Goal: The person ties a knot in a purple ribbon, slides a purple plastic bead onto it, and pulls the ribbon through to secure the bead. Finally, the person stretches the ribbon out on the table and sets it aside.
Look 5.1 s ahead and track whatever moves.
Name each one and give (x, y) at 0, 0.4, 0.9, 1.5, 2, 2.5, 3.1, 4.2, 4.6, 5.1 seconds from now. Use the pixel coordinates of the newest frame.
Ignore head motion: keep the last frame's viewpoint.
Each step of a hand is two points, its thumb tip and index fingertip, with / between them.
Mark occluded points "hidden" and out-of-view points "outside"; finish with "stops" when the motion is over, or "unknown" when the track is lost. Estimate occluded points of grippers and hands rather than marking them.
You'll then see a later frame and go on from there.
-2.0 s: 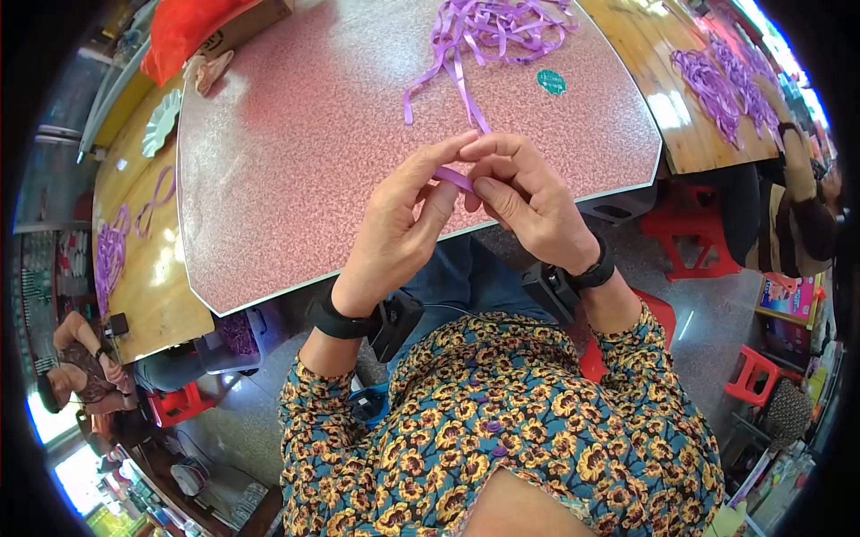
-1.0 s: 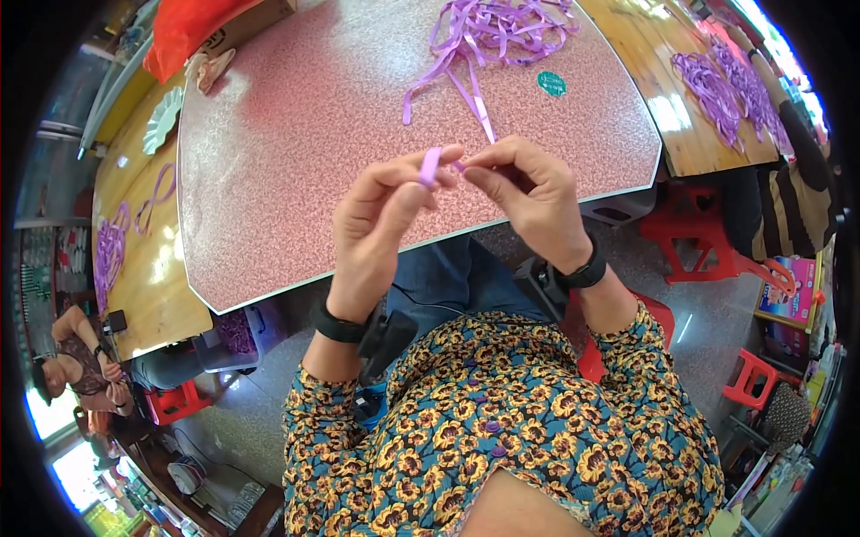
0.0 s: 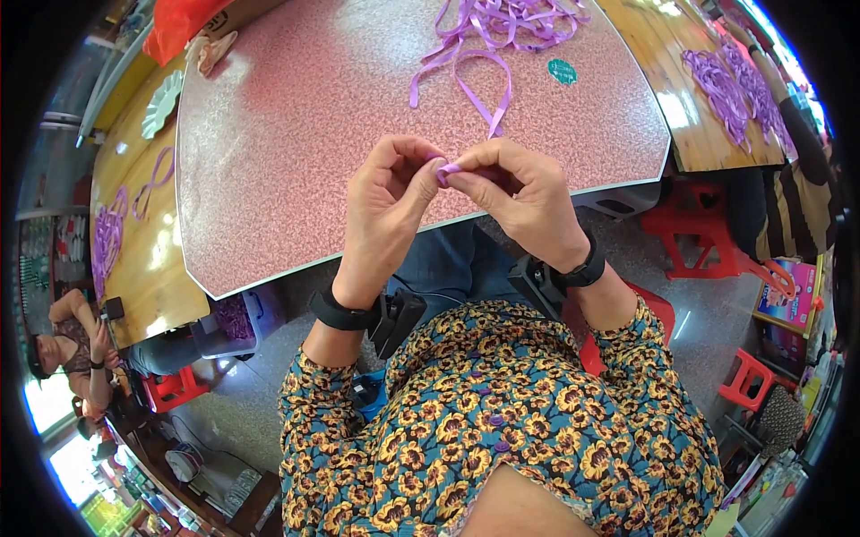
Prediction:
purple ribbon: (494, 128) (495, 126) (488, 133) (475, 132) (462, 163) (454, 169) (452, 166) (442, 67) (447, 108) (447, 118)
left hand: (439, 163)/(435, 154) (453, 173)/(439, 131) (450, 176)/(446, 145) (440, 183)/(435, 171) (442, 177)/(440, 164) (444, 173)/(444, 165) (448, 166)/(450, 157) (431, 74)/(437, 77) (438, 117)/(444, 119) (435, 125)/(444, 124)
right hand: (460, 179)/(457, 170) (469, 173)/(464, 162) (475, 159)/(461, 175) (474, 151)/(460, 161) (481, 160)/(458, 154) (469, 169)/(455, 160) (473, 161)/(456, 147) (448, 57)/(441, 52) (457, 101)/(454, 95) (460, 112)/(448, 106)

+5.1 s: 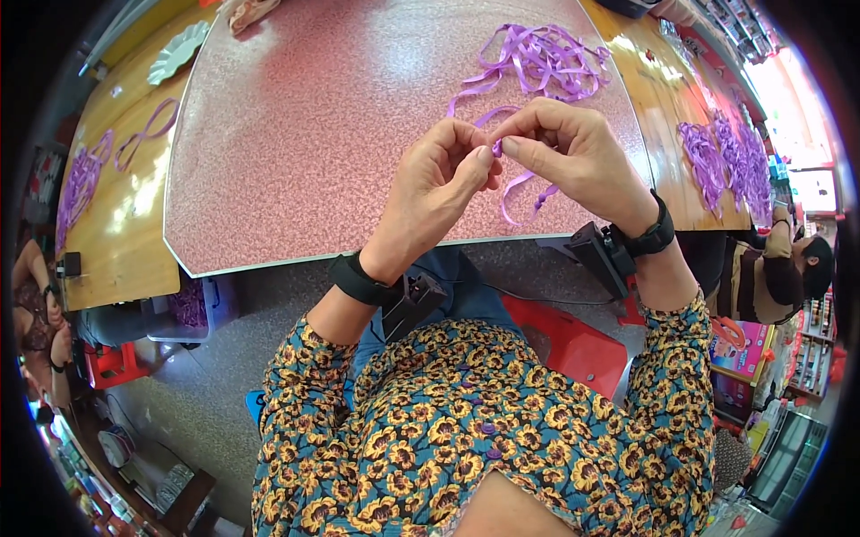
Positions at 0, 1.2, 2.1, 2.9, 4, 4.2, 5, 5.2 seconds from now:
purple ribbon: (497, 146) (494, 151) (488, 154) (489, 158) (485, 161) stops
left hand: (488, 149)/(491, 150) (485, 153)/(484, 154) (480, 156)/(478, 155) (479, 158)/(477, 156) (479, 164)/(472, 160) (474, 163)/(470, 159) stops
right hand: (511, 144)/(499, 135) (504, 158)/(497, 152) (501, 146)/(493, 134) (506, 159)/(500, 151) (492, 161)/(487, 154) (495, 162)/(488, 154) (494, 163)/(497, 162) (500, 160)/(502, 160)

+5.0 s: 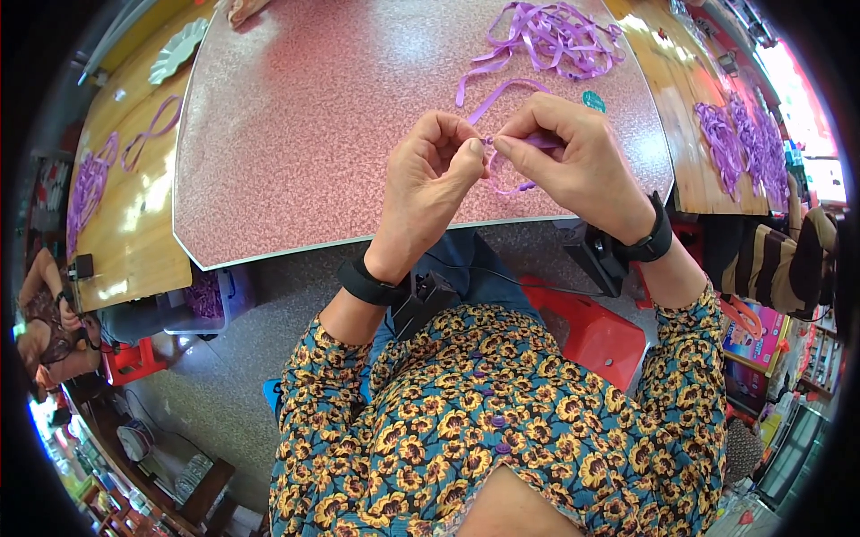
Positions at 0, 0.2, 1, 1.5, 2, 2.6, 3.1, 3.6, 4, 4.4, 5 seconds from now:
purple ribbon: (489, 141) (493, 140) (495, 148) (509, 151) (581, 126) (498, 123) (523, 132) (507, 123) (479, 163) (478, 156) (563, 140)
left hand: (480, 141)/(477, 139) (482, 144)/(481, 134) (479, 163)/(477, 143) (494, 154)/(486, 166) (551, 161)/(558, 155) (304, 137)/(309, 147) (466, 143)/(459, 138) (405, 146)/(408, 153) (467, 162)/(476, 165) (475, 177)/(483, 170) (459, 197)/(474, 184)
right hand: (507, 143)/(511, 142) (513, 140)/(516, 139) (514, 151)/(520, 148) (527, 149)/(537, 149) (701, 58)/(673, 39) (659, 124)/(650, 116) (492, 137)/(490, 121) (536, 125)/(536, 123) (494, 160)/(483, 159) (505, 142)/(497, 136) (478, 165)/(467, 167)

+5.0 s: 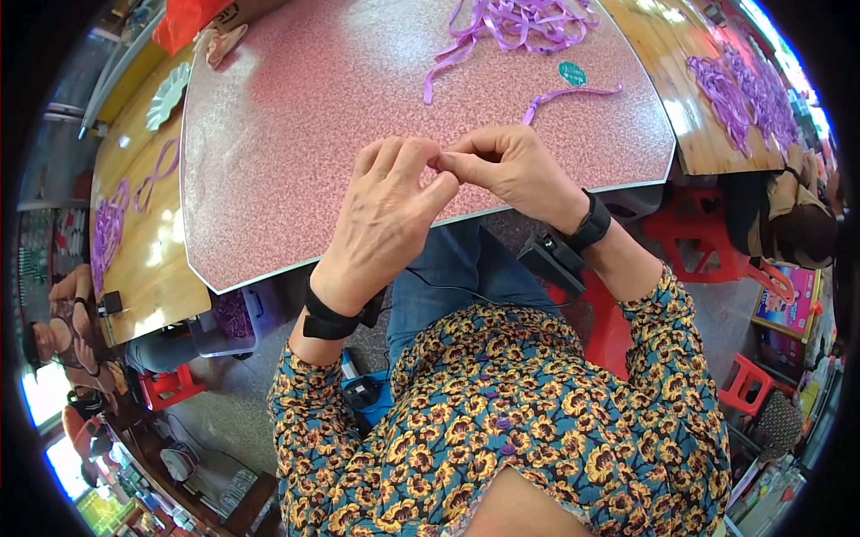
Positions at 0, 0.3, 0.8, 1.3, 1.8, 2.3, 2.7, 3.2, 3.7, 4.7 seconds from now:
purple ribbon: (529, 117) (530, 116) (440, 160) (437, 155) (460, 157) (439, 154) (445, 158) (438, 158) (434, 159) (443, 159)
left hand: (432, 195)/(444, 180) (432, 203)/(444, 187) (434, 179)/(427, 170) (430, 161)/(422, 153) (425, 156)/(431, 145) (426, 159)/(420, 136) (430, 162)/(435, 139) (429, 164)/(424, 155) (424, 162)/(420, 140) (412, 167)/(430, 170)
right hand: (445, 160)/(438, 164) (444, 158)/(445, 172) (448, 153)/(442, 167) (445, 158)/(442, 161) (441, 158)/(446, 156) (454, 141)/(453, 163) (455, 133)/(446, 152) (441, 141)/(434, 153) (444, 141)/(436, 155) (452, 154)/(444, 154)

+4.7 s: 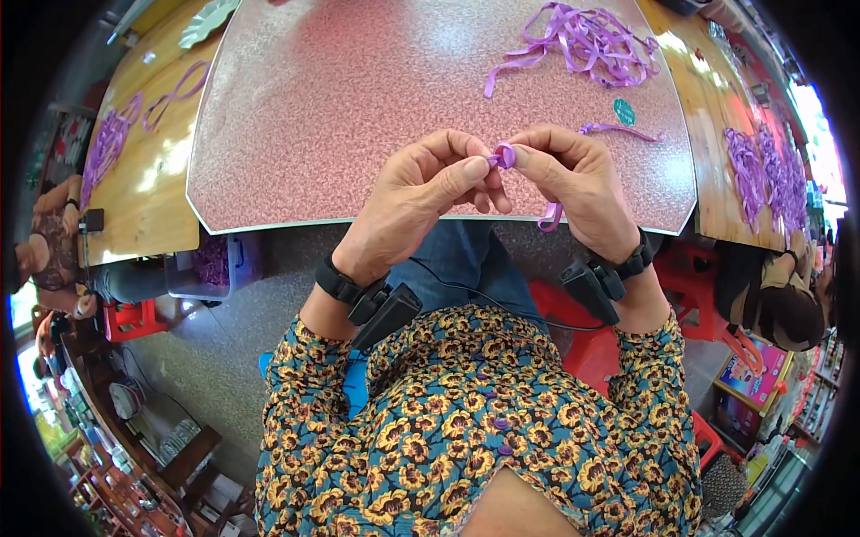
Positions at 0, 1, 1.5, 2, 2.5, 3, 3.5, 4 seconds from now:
purple ribbon: (505, 156) (505, 163) (493, 163) (494, 168) (489, 168) (488, 166) (484, 163) (479, 170)
left hand: (476, 154)/(489, 162) (492, 161)/(497, 167) (485, 163)/(485, 162) (484, 171)/(486, 165) (479, 169)/(478, 165) (475, 171)/(474, 167) (475, 172)/(474, 168) (467, 169)/(471, 169)
right hand: (516, 153)/(504, 151) (517, 169)/(506, 158) (502, 163)/(497, 157) (506, 171)/(504, 161) (502, 177)/(498, 175) (499, 175)/(500, 167) (500, 169)/(492, 163) (491, 173)/(493, 167)

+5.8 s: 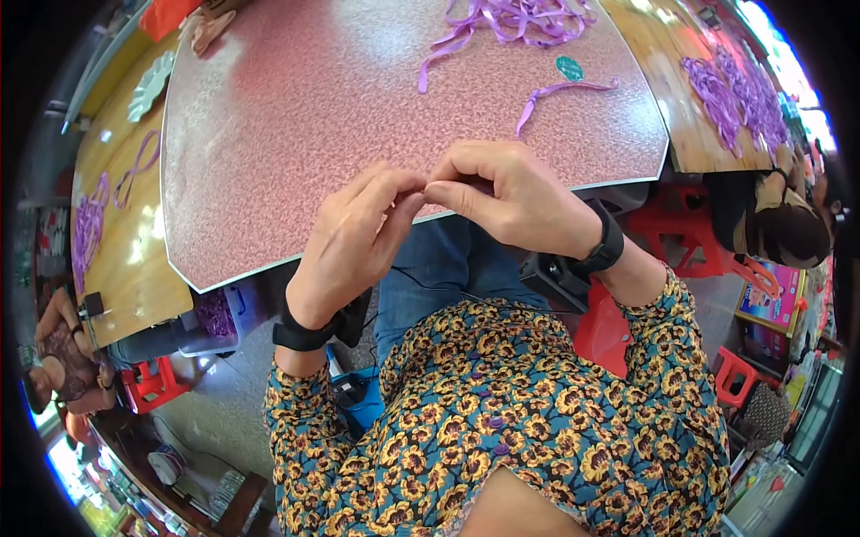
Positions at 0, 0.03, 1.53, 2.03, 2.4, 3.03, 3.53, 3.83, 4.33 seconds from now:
purple ribbon: (525, 115) (528, 116) (528, 116) (539, 167) (443, 183) (463, 217) (483, 194) (478, 156) (489, 205)
left hand: (427, 201)/(427, 178) (430, 203)/(429, 179) (426, 192)/(427, 173) (394, 246)/(391, 246) (426, 216)/(417, 188) (273, 197)/(284, 188) (417, 187)/(421, 156) (491, 193)/(513, 160) (479, 222)/(476, 205)
right hand: (443, 188)/(445, 186) (443, 188)/(445, 186) (447, 183)/(450, 184) (437, 228)/(451, 218) (463, 174)/(472, 177) (518, 120)/(504, 105) (538, 121)/(539, 111) (516, 181)/(504, 182) (503, 203)/(500, 208)

